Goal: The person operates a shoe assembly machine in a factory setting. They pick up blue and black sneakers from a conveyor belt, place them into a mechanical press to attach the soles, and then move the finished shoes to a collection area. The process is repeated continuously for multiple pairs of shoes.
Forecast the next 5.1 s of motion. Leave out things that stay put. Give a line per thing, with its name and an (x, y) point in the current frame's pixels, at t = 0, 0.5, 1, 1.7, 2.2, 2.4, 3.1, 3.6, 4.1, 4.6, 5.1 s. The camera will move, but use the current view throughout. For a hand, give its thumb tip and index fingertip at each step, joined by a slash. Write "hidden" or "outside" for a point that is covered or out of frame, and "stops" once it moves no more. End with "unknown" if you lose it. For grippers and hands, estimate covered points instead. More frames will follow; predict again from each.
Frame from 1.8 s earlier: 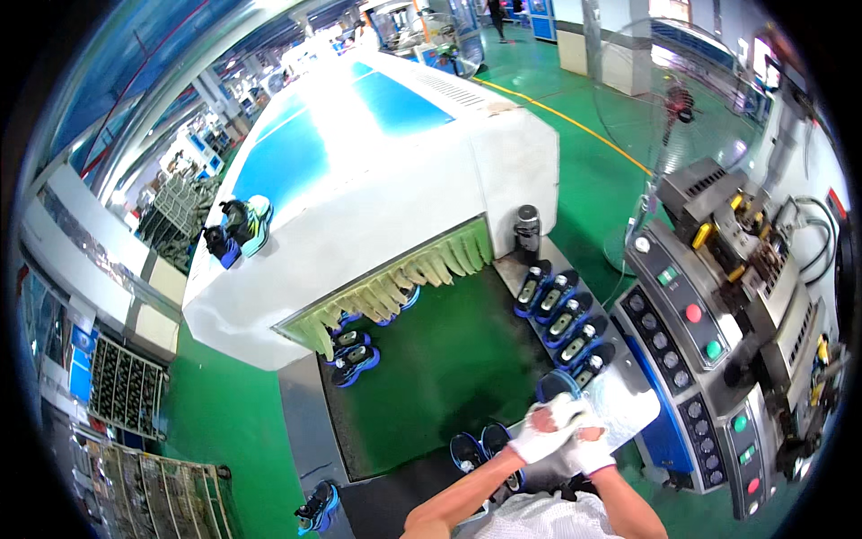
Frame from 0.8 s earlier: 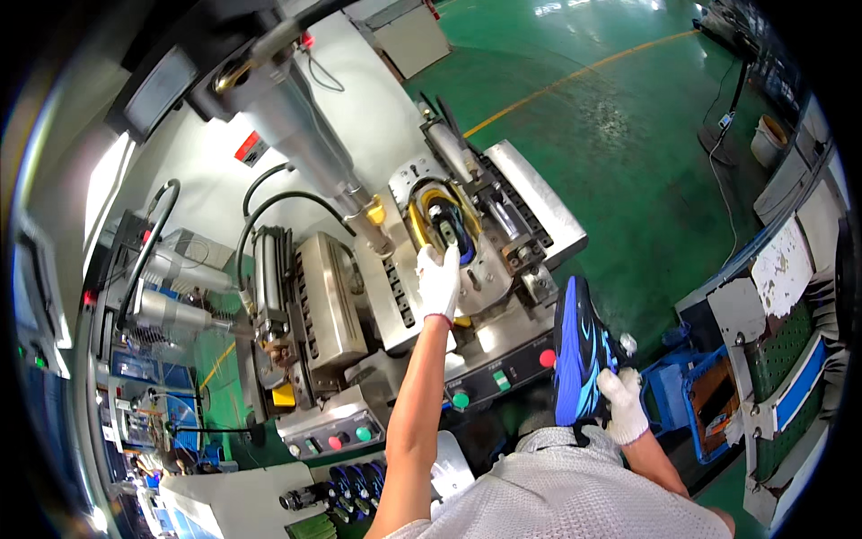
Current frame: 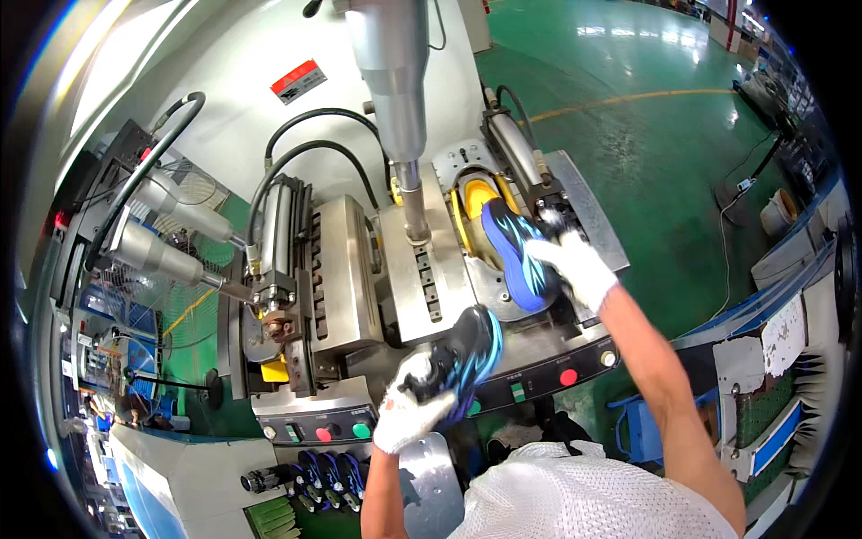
black and blue sneaker: (520, 253) (497, 207) (514, 189) stops
black and blue sneaker: (458, 361) (421, 464) (424, 460) (433, 467) (638, 484) (717, 492) (783, 466) hidden hidden hidden hidden
black and blue sneaker: (374, 487) (374, 487) (374, 487) (407, 471) (617, 471) (711, 450) (790, 395) hidden hidden hidden hidden
black and blue sneaker: outside outside outside outside outside outside outside outside outside outside (390, 506)
left hand: (455, 394)/(434, 359) (439, 478)/(414, 476) (446, 477)/(418, 467) (422, 482)/(399, 476) (597, 487)/(590, 453) (688, 466)/(694, 432) (704, 442)/(702, 432) (373, 530)/(369, 531) outside outside (387, 510)/(372, 492)
right hand: (532, 248)/(538, 246) (488, 210)/(506, 202) (489, 404)/(464, 373) (438, 476)/(447, 462) (637, 500)/(649, 484) (707, 507)/(717, 499) (749, 442)/(762, 429) (580, 435)/(584, 419) (569, 434)/(575, 419) (458, 488)/(461, 468) (395, 511)/(387, 490)

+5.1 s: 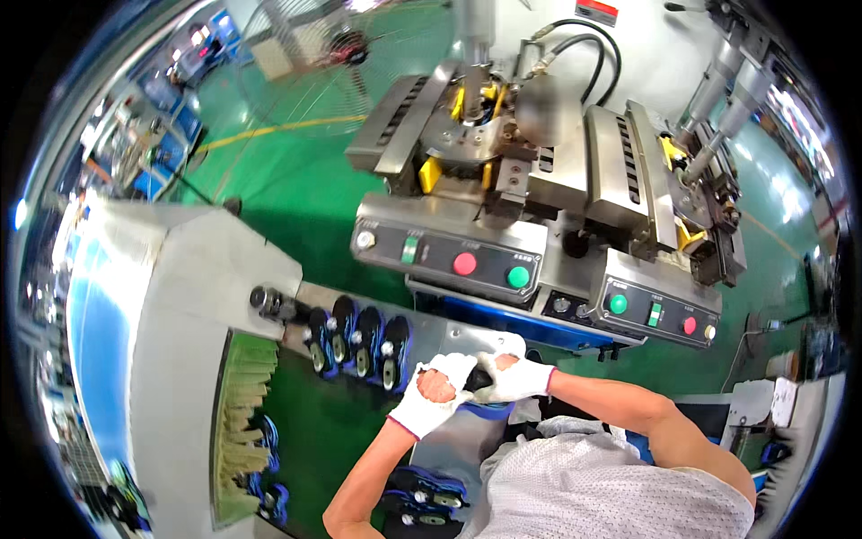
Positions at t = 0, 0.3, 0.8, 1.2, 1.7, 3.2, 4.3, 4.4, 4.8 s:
black and blue sneaker: (482, 387) (526, 356) (602, 251) (623, 248) (598, 235) (467, 144) hidden hidden hidden
black and blue sneaker: hidden (495, 123) (495, 123) (479, 130) (473, 111) (416, 365) (422, 371) stops
black and blue sneaker: (272, 500) (272, 500) (272, 500) (272, 500) (272, 500) (272, 500) (384, 450) (393, 426) (521, 369)
left hand: (470, 392)/(469, 361) (488, 246)/(475, 200) (473, 162)/(466, 142) (477, 150)/(464, 134) (448, 135)/(434, 117) (430, 385)/(410, 376) (387, 464)/(376, 457) (418, 447)/(409, 438) (568, 400)/(569, 374)
right hand: (476, 397)/(471, 371) (566, 350)/(542, 341) (633, 267)/(584, 245) (647, 263)/(612, 244) (609, 245)/(593, 243) (510, 311)/(496, 262) (436, 468)/(423, 436) (442, 452)/(434, 423) (537, 405)/(539, 375)

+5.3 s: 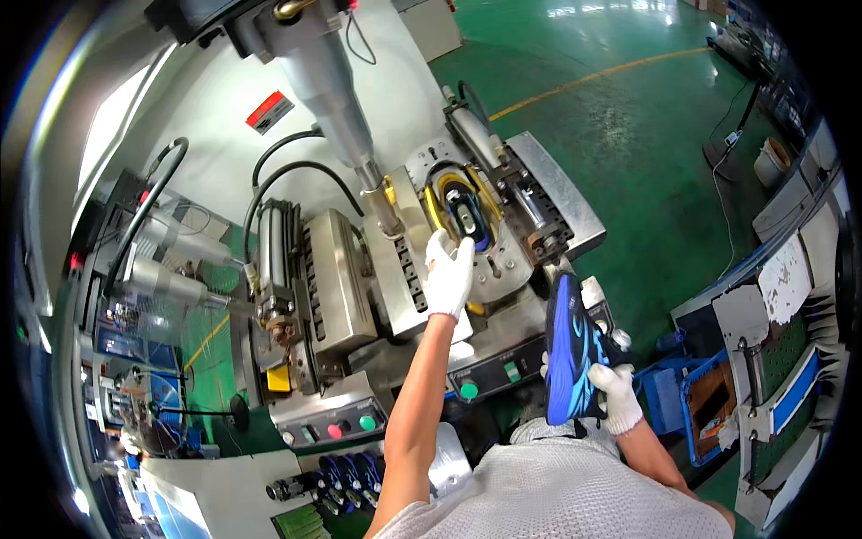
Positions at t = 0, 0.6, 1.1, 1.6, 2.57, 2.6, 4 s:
black and blue sneaker: (465, 216) (449, 222) (429, 455) (431, 454) (456, 458) (465, 458) (801, 429)
black and blue sneaker: (397, 484) (397, 484) (397, 484) (397, 484) (440, 458) (448, 455) (801, 347)
black and blue sneaker: (576, 348) (570, 284) (462, 207) (470, 186) stops
left hand: (468, 244)/(439, 233) (450, 237)/(428, 224) (443, 477)/(420, 469) (455, 455)/(436, 458) (455, 468)/(431, 459) (463, 467)/(439, 456) (547, 441)/(538, 433)
right hand: (590, 374)/(566, 354) (582, 313)/(581, 292) (457, 216)/(475, 213) (457, 354)/(437, 317) (464, 461)/(472, 445) (472, 462)/(483, 444) (669, 405)/(674, 382)

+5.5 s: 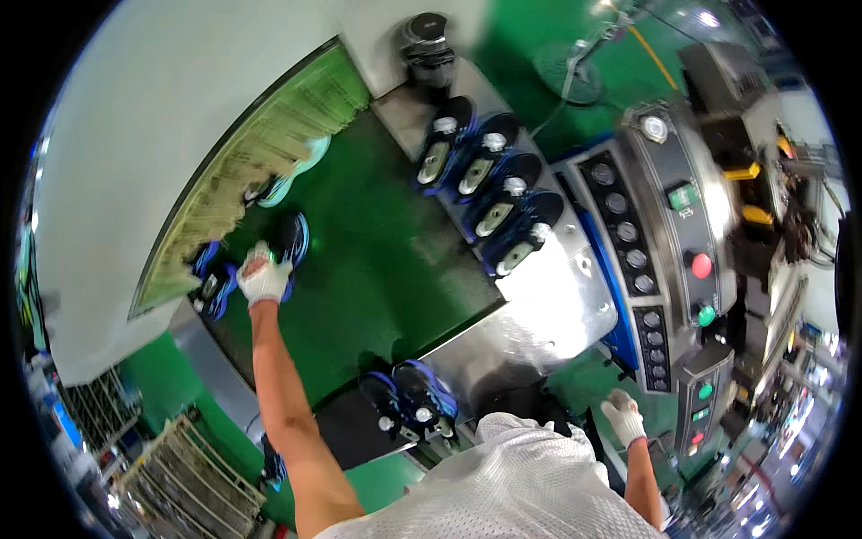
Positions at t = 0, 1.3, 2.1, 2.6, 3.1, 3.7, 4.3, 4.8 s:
black and blue sneaker: hidden (749, 166) (760, 194) (561, 287) (545, 290) (543, 292) (579, 333) (614, 511)
black and blue sneaker: (285, 251) (766, 378) (783, 298) (711, 145) (734, 151) (761, 171) hidden hidden
black and blue sneaker: (523, 234) (523, 234) (523, 234) (523, 234) (523, 234) (530, 226) (570, 318) (646, 504)
left hand: (289, 267)/(267, 249) (739, 170)/(750, 153) (755, 208)/(754, 159) (559, 314)/(553, 284) (552, 309)/(541, 284) (546, 260)/(526, 214) (553, 326)/(542, 299) (630, 489)/(649, 474)
right hand: (604, 407)/(614, 392) (748, 409)/(745, 351) (773, 313)/(764, 293) (709, 131)/(707, 135) (742, 144)/(747, 135) (558, 299)/(589, 276) (584, 344)/(585, 332) (611, 524)/(611, 517)

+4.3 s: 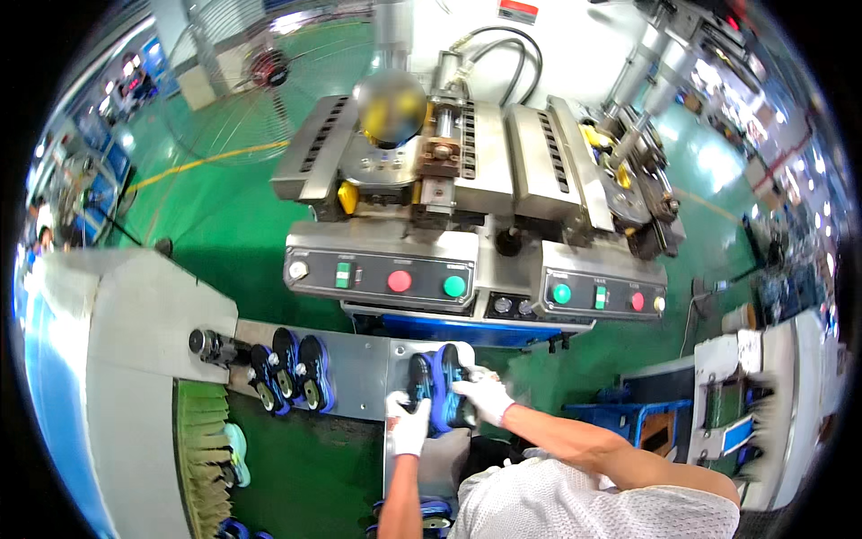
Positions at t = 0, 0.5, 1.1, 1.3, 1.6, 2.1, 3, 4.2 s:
black and blue sneaker: (453, 384) (676, 418) (733, 458) (751, 449) stops
black and blue sneaker: (611, 165) (611, 165) (611, 165) (611, 165) (611, 165) hidden hidden (574, 184)
black and blue sneaker: (423, 388) (676, 390) (765, 390) stops
black and blue sneaker: outside outside outside outside outside outside (344, 505) (677, 305)
left hand: (428, 402)/(404, 396) (646, 401)/(645, 374) (739, 407)/(742, 386) (717, 411)/(723, 391) (511, 389)/(500, 380) (323, 503)/(304, 503) (348, 509)/(341, 506) (575, 195)/(558, 180)
right hand: (458, 387)/(460, 377) (684, 427)/(685, 419) (732, 455)/(737, 469) (746, 440)/(757, 448) (637, 383)/(639, 367) (544, 400)/(544, 380) (411, 490)/(390, 469) (685, 326)/(667, 315)

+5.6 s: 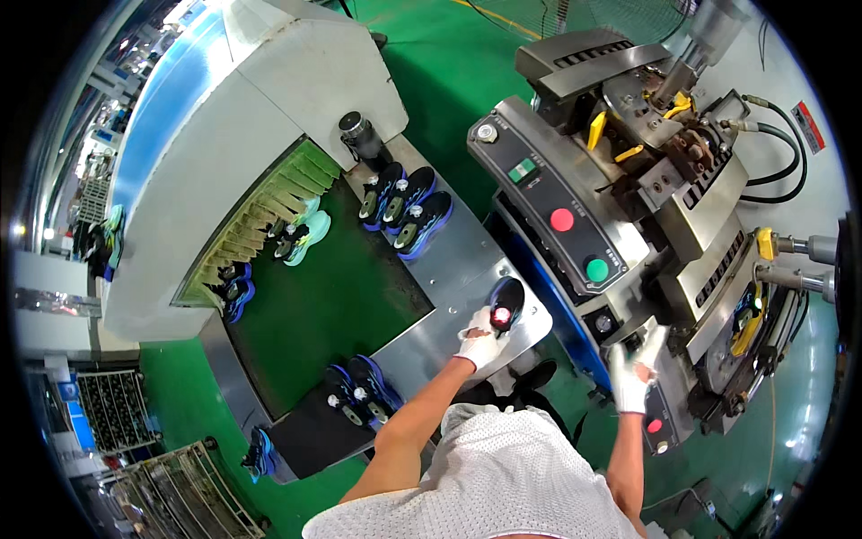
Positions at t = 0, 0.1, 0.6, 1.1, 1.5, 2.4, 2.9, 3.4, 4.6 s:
black and blue sneaker: (502, 307) (503, 309) (509, 319) (535, 370) outside outside hidden hidden hidden
black and blue sneaker: (423, 224) (423, 224) (431, 219) (510, 351) (596, 515) outside hidden hidden hidden
mint green and black sneaker: (306, 237) (306, 237) (306, 237) (306, 237) (306, 237) (306, 237) (306, 237) (324, 254) (684, 341)
left hand: (507, 340)/(489, 310) (497, 339)/(482, 299) (440, 239)/(427, 208) (502, 364)/(496, 334) (583, 507)/(611, 483) (584, 511)/(593, 500) (326, 247)/(317, 239) (330, 266)/(317, 255) (637, 137)/(627, 109)
right hand: (627, 352)/(662, 328) (603, 361)/(638, 332) (486, 345)/(507, 336) (534, 379)/(534, 380) outside outside (570, 437)/(583, 428) (566, 409)/(579, 403) (689, 377)/(683, 335)

